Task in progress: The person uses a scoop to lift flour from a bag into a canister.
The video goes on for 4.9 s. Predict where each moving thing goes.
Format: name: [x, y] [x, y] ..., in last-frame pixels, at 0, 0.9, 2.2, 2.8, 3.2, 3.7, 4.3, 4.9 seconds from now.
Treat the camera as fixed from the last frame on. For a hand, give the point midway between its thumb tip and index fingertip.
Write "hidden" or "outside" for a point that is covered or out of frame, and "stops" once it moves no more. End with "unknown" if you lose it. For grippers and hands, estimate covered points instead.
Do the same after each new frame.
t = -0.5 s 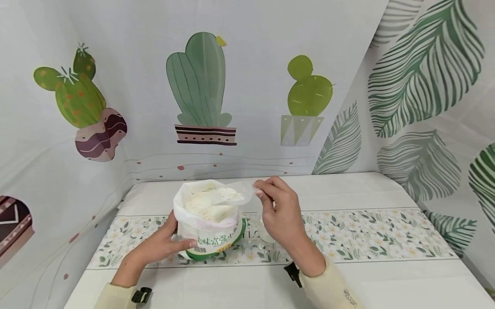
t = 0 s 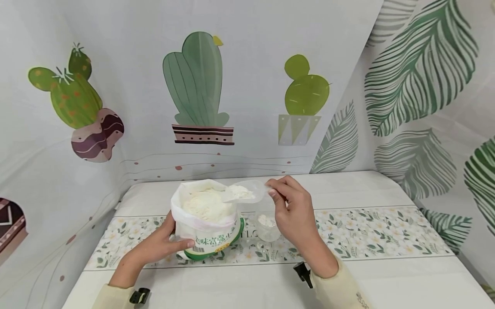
clear plastic scoop: [246, 192] [271, 191] [289, 195] [289, 202] [289, 204] [287, 205] stops
right hand: [268, 188] [295, 187] [311, 188] [309, 193] [306, 196] [303, 197] [300, 198] [297, 199]

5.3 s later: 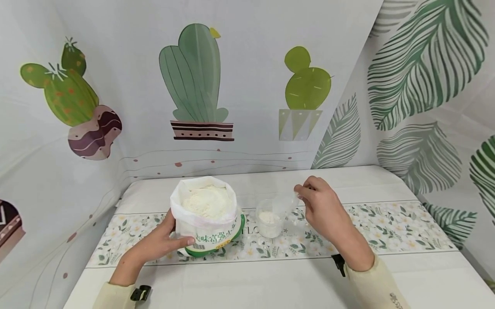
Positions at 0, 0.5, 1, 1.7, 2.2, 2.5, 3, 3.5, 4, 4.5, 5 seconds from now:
clear plastic scoop: [285, 202] [284, 197] [278, 193] [256, 187] [241, 189] [237, 190] [230, 193] [225, 196] [222, 198] [221, 199] [218, 200]
right hand: [301, 193] [304, 188] [301, 186] [275, 182] [258, 184] [252, 185] [242, 186] [236, 188] [233, 190] [229, 191] [224, 192]

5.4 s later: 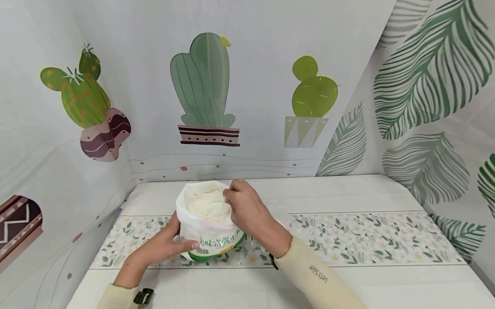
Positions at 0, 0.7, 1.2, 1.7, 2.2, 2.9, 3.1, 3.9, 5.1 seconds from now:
clear plastic scoop: [221, 205] [217, 206] [218, 206] [218, 206] [222, 202] [230, 196] [235, 194] [265, 192] [292, 195]
right hand: [226, 199] [221, 201] [223, 200] [228, 195] [237, 191] [248, 188] [255, 188] [288, 187] [316, 190]

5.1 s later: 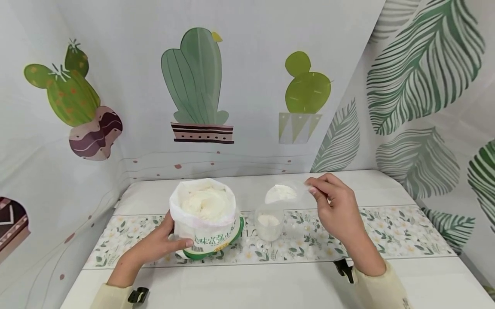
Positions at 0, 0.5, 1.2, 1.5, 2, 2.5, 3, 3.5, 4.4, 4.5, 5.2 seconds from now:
clear plastic scoop: [286, 191] [290, 196] [289, 202] [288, 203] [286, 205] [283, 207] [281, 208] [279, 209] [282, 206] [283, 205] [282, 199]
right hand: [310, 187] [312, 188] [308, 194] [306, 195] [299, 197] [296, 199] [294, 199] [291, 201] [298, 198] [298, 196] [304, 191]

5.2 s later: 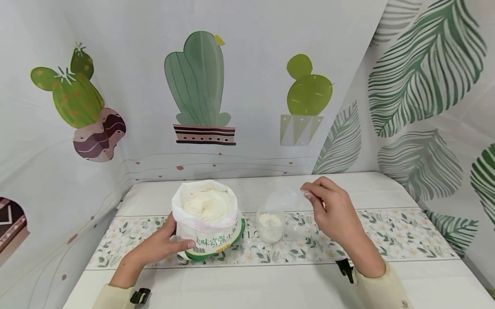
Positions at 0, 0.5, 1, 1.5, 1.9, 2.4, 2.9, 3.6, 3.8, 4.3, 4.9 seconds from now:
clear plastic scoop: [284, 200] [275, 196] [256, 194] [242, 197] [234, 200] [228, 204] [222, 207] [218, 209] [216, 209] [211, 209] [205, 209]
right hand: [306, 192] [298, 189] [275, 189] [258, 192] [248, 193] [240, 198] [233, 201] [227, 205] [224, 206] [217, 206] [210, 207]

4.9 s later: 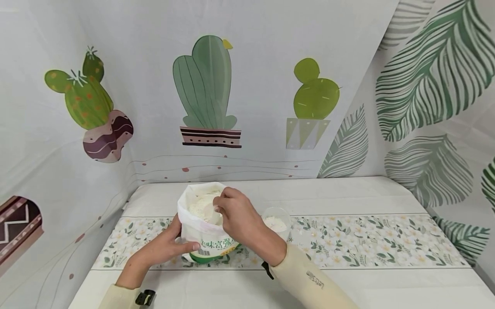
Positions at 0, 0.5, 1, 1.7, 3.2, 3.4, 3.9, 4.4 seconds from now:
clear plastic scoop: [210, 211] [203, 212] [204, 212] [209, 212] [229, 200] [233, 199] [252, 196] [267, 197]
right hand: [215, 210] [208, 211] [209, 212] [214, 208] [247, 188] [253, 188] [272, 187] [291, 188]

